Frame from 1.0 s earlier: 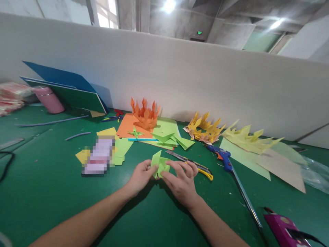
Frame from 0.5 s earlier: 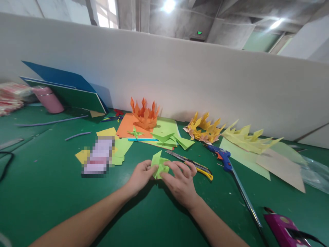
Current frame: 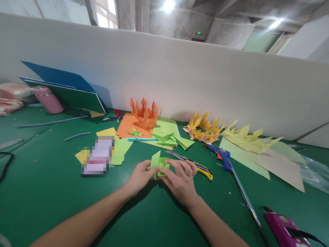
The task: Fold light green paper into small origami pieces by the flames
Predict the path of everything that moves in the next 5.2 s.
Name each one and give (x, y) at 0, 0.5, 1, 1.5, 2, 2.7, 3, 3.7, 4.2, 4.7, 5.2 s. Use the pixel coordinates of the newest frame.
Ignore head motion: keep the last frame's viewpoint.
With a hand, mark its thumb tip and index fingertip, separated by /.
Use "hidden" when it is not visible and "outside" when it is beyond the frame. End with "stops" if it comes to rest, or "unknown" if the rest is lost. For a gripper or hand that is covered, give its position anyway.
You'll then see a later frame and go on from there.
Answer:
light green folded origami paper: (159, 165) (159, 164) (158, 163) (159, 165) (160, 165) (161, 171) stops
left hand: (164, 167)/(160, 168) (163, 166)/(160, 167) (163, 165)/(159, 165) (163, 166)/(160, 167) (165, 171)/(163, 169) (162, 176)/(158, 178) (163, 175)/(161, 175) (166, 176)/(162, 175) (163, 173)/(160, 176) (165, 173)/(161, 174) (167, 169)/(159, 172)
right hand: (160, 172)/(161, 172) (161, 172)/(163, 174) (161, 173)/(162, 170) (163, 170)/(162, 173) (163, 170)/(170, 177) (164, 169)/(165, 173) (165, 170)/(168, 174) (165, 170)/(169, 173) (165, 168)/(170, 172) (166, 168)/(172, 172) (167, 165)/(171, 172)

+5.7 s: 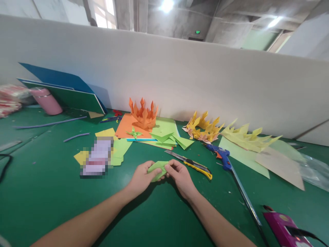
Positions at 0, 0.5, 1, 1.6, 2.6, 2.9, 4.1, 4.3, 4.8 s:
light green folded origami paper: (159, 169) (159, 171) (157, 168) (161, 162) (163, 164) (162, 170) (156, 178) (155, 175) (159, 174)
left hand: (165, 168)/(159, 171) (165, 170)/(160, 173) (162, 168)/(159, 170) (162, 170)/(156, 159) (159, 166)/(156, 158) (150, 170)/(158, 171) (152, 177)/(151, 181) (150, 171)/(152, 178) (146, 174)/(155, 179)
right hand: (165, 166)/(167, 169) (167, 167)/(171, 169) (162, 168)/(167, 173) (167, 162)/(171, 168) (164, 167)/(166, 167) (167, 171)/(163, 171) (155, 190)/(154, 181) (159, 180)/(154, 176) (168, 174)/(165, 176)

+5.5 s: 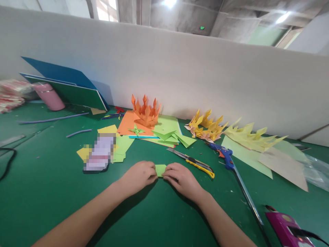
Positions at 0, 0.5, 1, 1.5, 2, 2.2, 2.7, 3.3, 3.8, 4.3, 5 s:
left hand: (157, 176)/(154, 181) (157, 173)/(155, 177) (154, 171)/(153, 174) (154, 171)/(154, 173) (152, 170)/(157, 175) (149, 170)/(156, 177) (150, 173)/(154, 178) (153, 170)/(156, 167) (156, 169)/(156, 175) (154, 168)/(154, 176) (155, 170)/(152, 177)
right hand: (164, 177)/(162, 179) (166, 171)/(165, 175) (166, 172)/(166, 175) (166, 172)/(166, 176) (169, 172)/(168, 175) (168, 172)/(166, 175) (170, 167)/(167, 167) (164, 169)/(161, 166) (164, 167)/(161, 170) (163, 172)/(162, 172) (163, 173)/(162, 173)

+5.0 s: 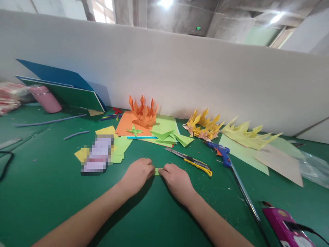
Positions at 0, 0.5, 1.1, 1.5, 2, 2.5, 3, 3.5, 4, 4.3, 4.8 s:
light green folded origami paper: (157, 172) (156, 171) (160, 170) (161, 171) (161, 171) (160, 170) (161, 168) (163, 165) (161, 167) stops
right hand: (162, 172)/(160, 173) (164, 176)/(159, 172) (165, 175)/(161, 175) (169, 173)/(164, 173) (161, 177)/(157, 167) (161, 173)/(158, 172) (166, 166)/(160, 165) (166, 166)/(165, 159) (164, 168)/(160, 161) (165, 168)/(161, 163) (163, 169)/(161, 167)

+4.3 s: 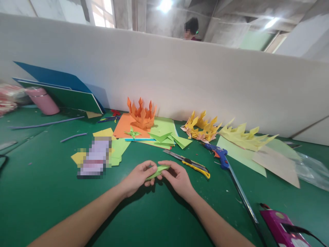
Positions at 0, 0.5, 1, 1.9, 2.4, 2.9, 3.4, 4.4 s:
light green folded origami paper: (158, 172) (159, 172) (159, 173) (156, 178) (161, 172) (157, 170) (157, 170) (156, 166)
left hand: (160, 165)/(157, 171) (161, 167)/(156, 174) (162, 168)/(156, 174) (163, 171)/(155, 176) (165, 175)/(158, 177) (162, 168)/(156, 171) stops
right hand: (163, 171)/(158, 166) (161, 172)/(159, 170) (160, 173)/(158, 172) (160, 175)/(157, 174) (161, 174)/(160, 169) (162, 172)/(166, 170) (161, 172)/(160, 174) (162, 169)/(160, 168)

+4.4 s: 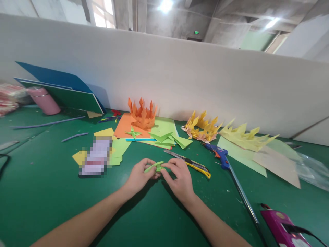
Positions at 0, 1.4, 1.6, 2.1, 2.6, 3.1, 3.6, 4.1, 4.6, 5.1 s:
light green folded origami paper: (157, 166) (155, 162) (155, 163) (155, 163) (156, 163) (154, 163) (157, 168) (157, 172) stops
left hand: (161, 166)/(155, 166) (157, 163)/(156, 162) (156, 163)/(155, 161) (155, 163)/(157, 160) (156, 164)/(158, 161) (157, 165)/(157, 161) (158, 163)/(157, 164) (160, 167)/(159, 170) (160, 168)/(157, 172) (161, 168)/(157, 173)
right hand: (162, 169)/(161, 167) (158, 175)/(156, 164) (159, 175)/(156, 166) (160, 175)/(155, 166) (162, 172)/(157, 165) (162, 172)/(157, 163) (163, 169)/(158, 164) (163, 172)/(159, 169) (162, 171)/(160, 172) (162, 174)/(158, 173)

